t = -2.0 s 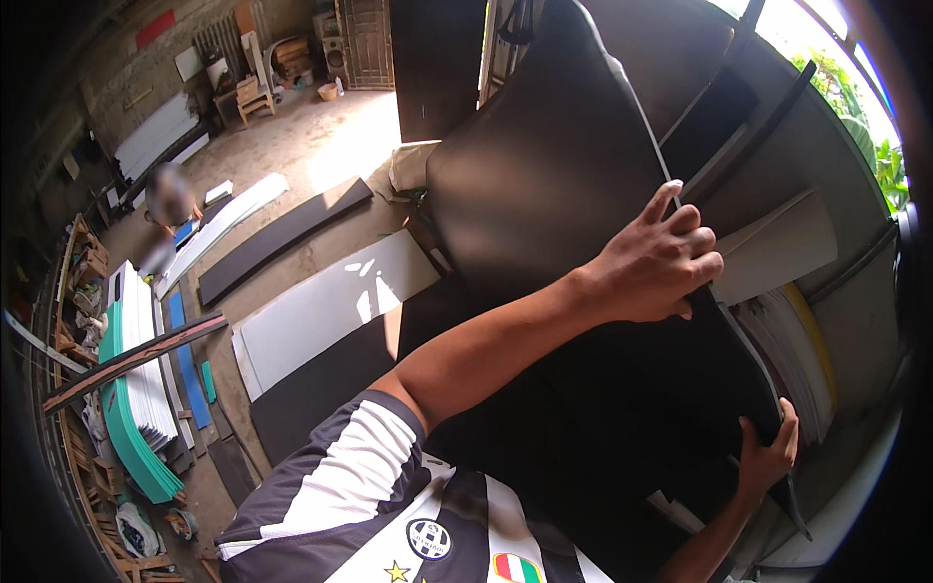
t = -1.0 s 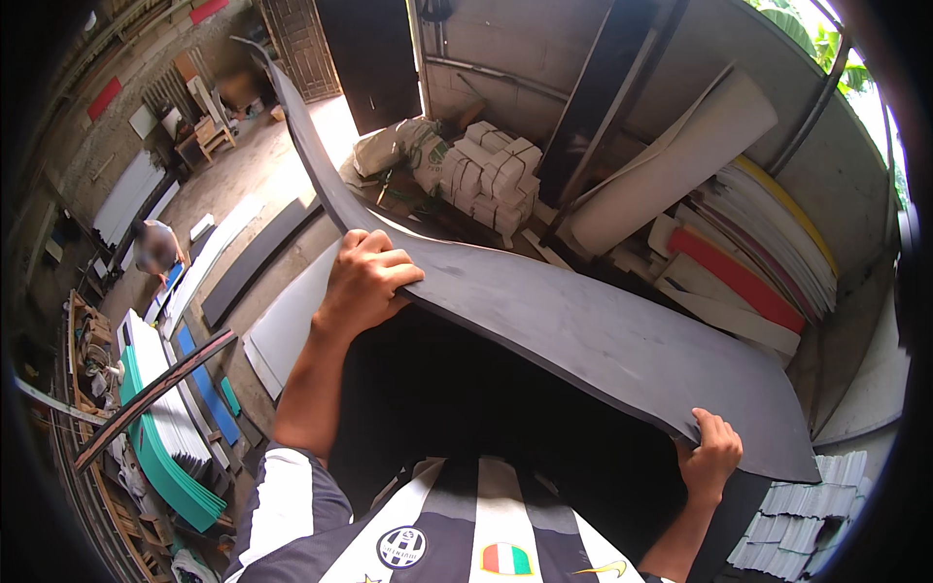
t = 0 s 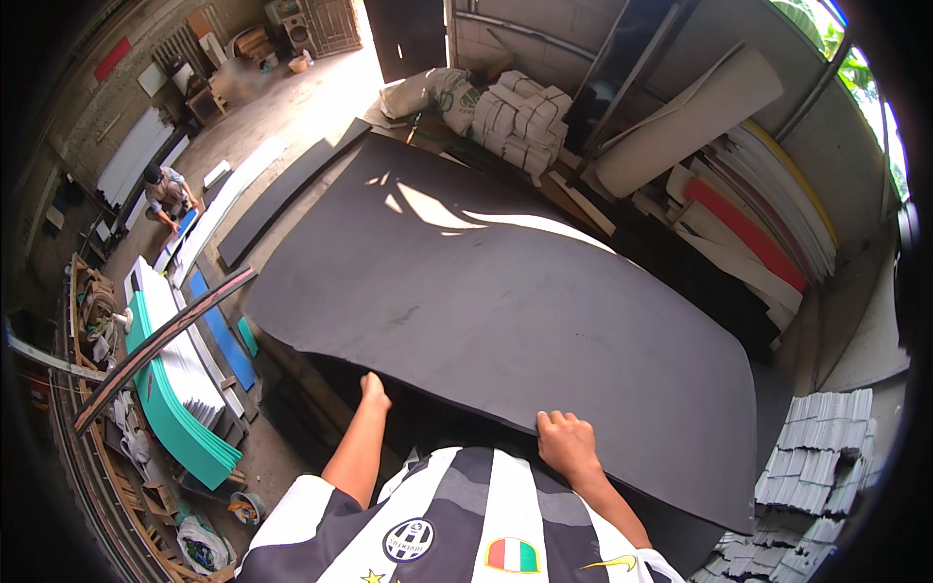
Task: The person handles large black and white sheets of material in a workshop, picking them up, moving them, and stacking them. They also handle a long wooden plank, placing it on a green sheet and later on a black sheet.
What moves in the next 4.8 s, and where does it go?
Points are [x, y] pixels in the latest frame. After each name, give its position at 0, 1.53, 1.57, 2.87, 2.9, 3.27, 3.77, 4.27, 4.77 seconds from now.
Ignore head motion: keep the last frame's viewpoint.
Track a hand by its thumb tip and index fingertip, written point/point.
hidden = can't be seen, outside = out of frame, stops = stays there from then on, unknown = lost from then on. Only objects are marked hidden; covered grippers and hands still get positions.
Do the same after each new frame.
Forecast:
large black foam sheet: [488, 313] [510, 400] [511, 402] [626, 453] [625, 452] [587, 452] [545, 493] [535, 513] [538, 525]
left hand: [367, 362]/[376, 360] [394, 449]/[400, 453] [393, 449]/[400, 453] [607, 493]/[596, 479] [606, 492]/[594, 478] [583, 497]/[569, 489] [541, 527]/[527, 524] [538, 557]/[525, 553] [532, 578]/[517, 578]
right hand: [544, 432]/[545, 425] [545, 567]/[531, 581] [550, 567]/[537, 577] [542, 502]/[549, 499] [542, 502]/[550, 499] [532, 517]/[542, 513] outside outside outside

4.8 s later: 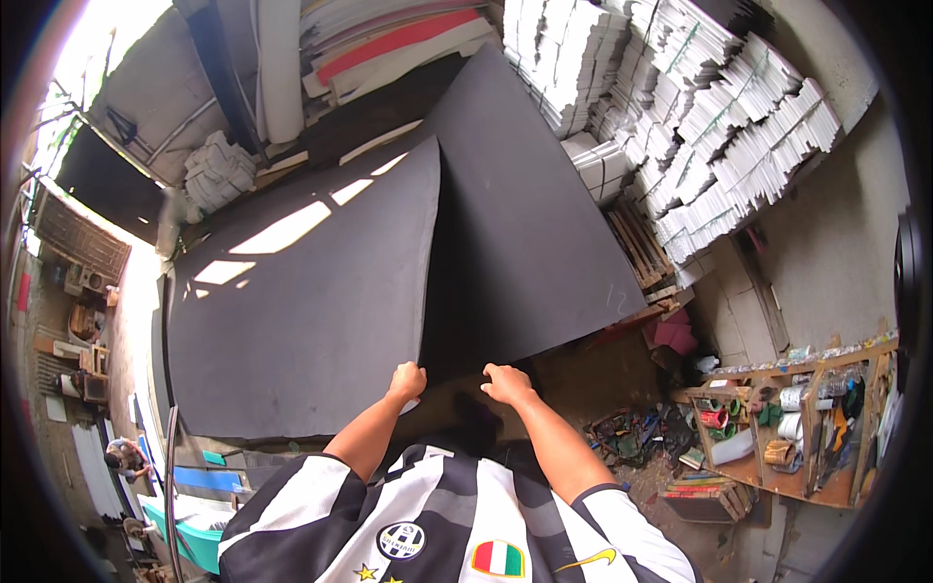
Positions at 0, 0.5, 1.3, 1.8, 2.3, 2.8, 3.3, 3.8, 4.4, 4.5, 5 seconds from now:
large black foam sheet: [313, 306] [305, 308] [293, 296] [297, 290] [336, 252] [393, 222] [408, 231] [433, 220] stops
left hand: [421, 368]/[415, 382] [417, 366]/[413, 380] [401, 380]/[397, 389] [409, 402]/[399, 399] [479, 372]/[463, 329] [558, 303]/[563, 256] [571, 304]/[583, 259] [583, 318]/[588, 274] [596, 316]/[592, 274] stops
right hand: [484, 384]/[489, 371] [505, 363]/[506, 350] [420, 269]/[442, 284] [405, 271]/[412, 271] [435, 221]/[442, 220] [537, 147]/[550, 147] [591, 170]/[601, 170] [583, 180]/[593, 180] [570, 185]/[580, 173] [566, 188]/[577, 170] [571, 200]/[578, 172]

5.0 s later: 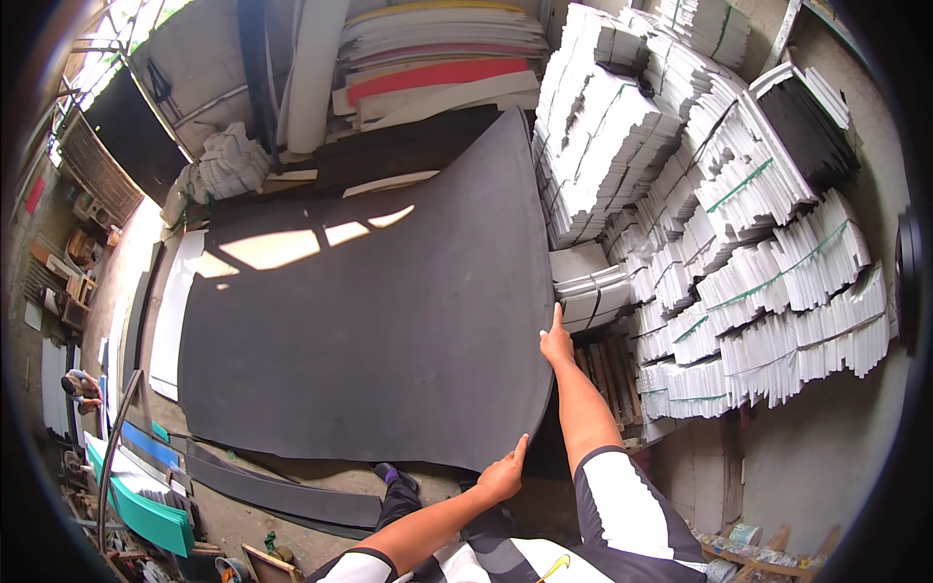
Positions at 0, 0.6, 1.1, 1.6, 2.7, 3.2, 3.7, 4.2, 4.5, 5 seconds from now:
large black foam sheet: [376, 324] [350, 326] [350, 326] [350, 326] [350, 326] [350, 326] [350, 326] [350, 326] [350, 326] [237, 359]
left hand: [512, 475]/[520, 434] [445, 458]/[440, 447] [292, 469]/[295, 467] [221, 478]/[228, 480] [146, 439]/[151, 442] [122, 418]/[126, 420] [124, 386]/[128, 391] [162, 371]/[167, 376] [187, 378]/[192, 380] [190, 364]/[194, 369]
right hand: [542, 334]/[562, 303] [459, 375]/[456, 345] [310, 434]/[303, 416] [228, 451]/[223, 438] [148, 405]/[148, 395] [127, 391]/[131, 383] [136, 379]/[143, 376] [181, 421]/[190, 428] [204, 439]/[215, 451] [219, 439]/[229, 457]

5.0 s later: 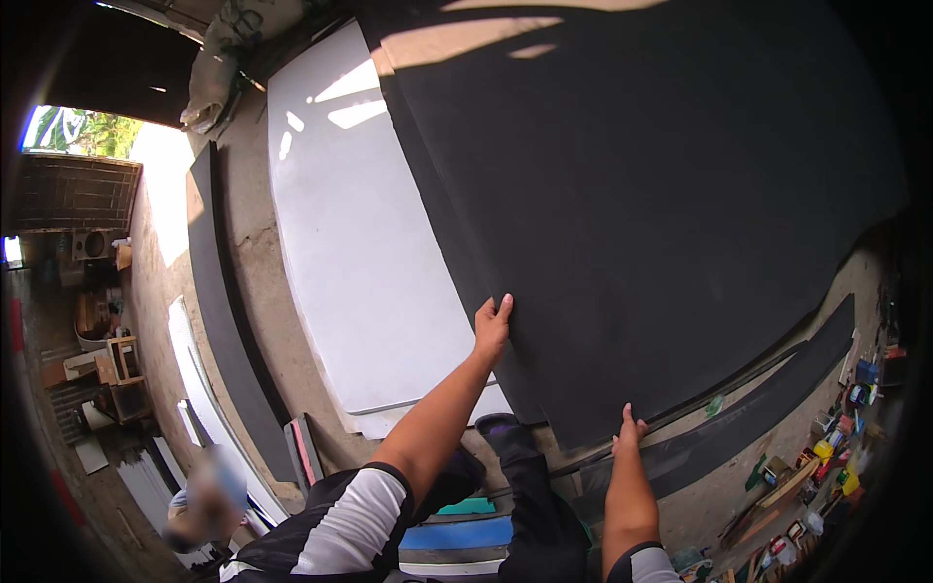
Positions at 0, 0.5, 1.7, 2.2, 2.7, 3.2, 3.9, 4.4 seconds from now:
large black foam sheet: [649, 197] [633, 184] [665, 178] [660, 118] stops
left hand: [508, 293]/[515, 298] [457, 263]/[459, 271] [453, 297]/[448, 308] [552, 432]/[545, 439] [765, 381]/[749, 399] unknown
right hand: [626, 404]/[645, 419] [599, 394]/[630, 405] [588, 411]/[614, 398] [664, 455]/[681, 433] [797, 437]/[795, 426] unknown

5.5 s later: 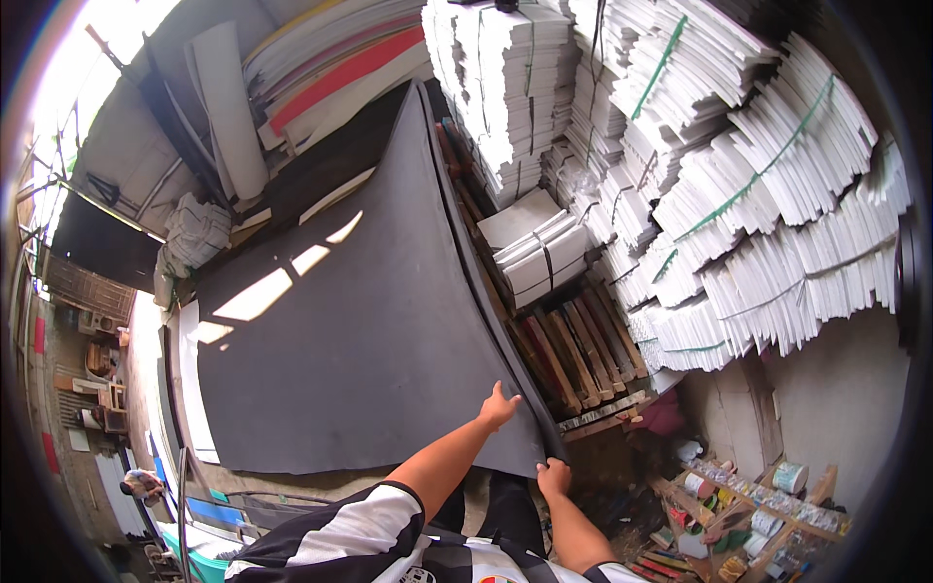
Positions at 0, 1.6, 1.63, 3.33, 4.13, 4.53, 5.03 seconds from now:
large black foam sheet: [357, 343] [287, 345] stops
left hand: [520, 398]/[496, 380] [445, 439]/[444, 441] [436, 440]/[437, 441] [208, 497]/[214, 496] [170, 479]/[174, 481] [166, 471]/[170, 473] [149, 436]/[152, 438]
right hand: [539, 465]/[547, 466] [473, 429]/[467, 404] [464, 430]/[457, 405] [184, 467]/[181, 462] [168, 451]/[168, 443] [159, 440]/[158, 433] [144, 425]/[144, 417]

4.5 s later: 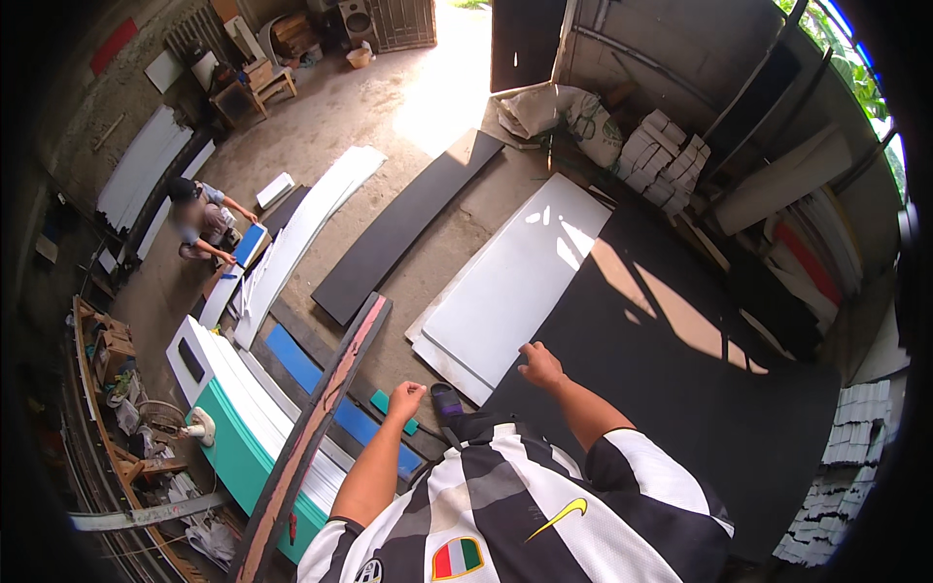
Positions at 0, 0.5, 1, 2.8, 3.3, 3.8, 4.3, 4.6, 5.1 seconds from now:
long narrow dark plank: hidden hidden hidden [761, 175] [761, 175] [761, 175] [784, 151] [787, 138] [807, 136]
left hand: [423, 385]/[419, 387] [439, 298]/[435, 301] [438, 217]/[435, 220] [629, 113]/[625, 118] [681, 139]/[678, 141] [730, 150]/[727, 154] [773, 144]/[769, 145] [783, 141]/[776, 135] [789, 144]/[789, 147]
right hand: [521, 369]/[522, 351] [506, 311]/[514, 294] [508, 268]/[522, 259] [634, 116]/[649, 118] [685, 130]/[700, 135] [726, 140]/[740, 146] [759, 138]/[768, 145] [765, 136]/[774, 143] [787, 136]/[797, 143]

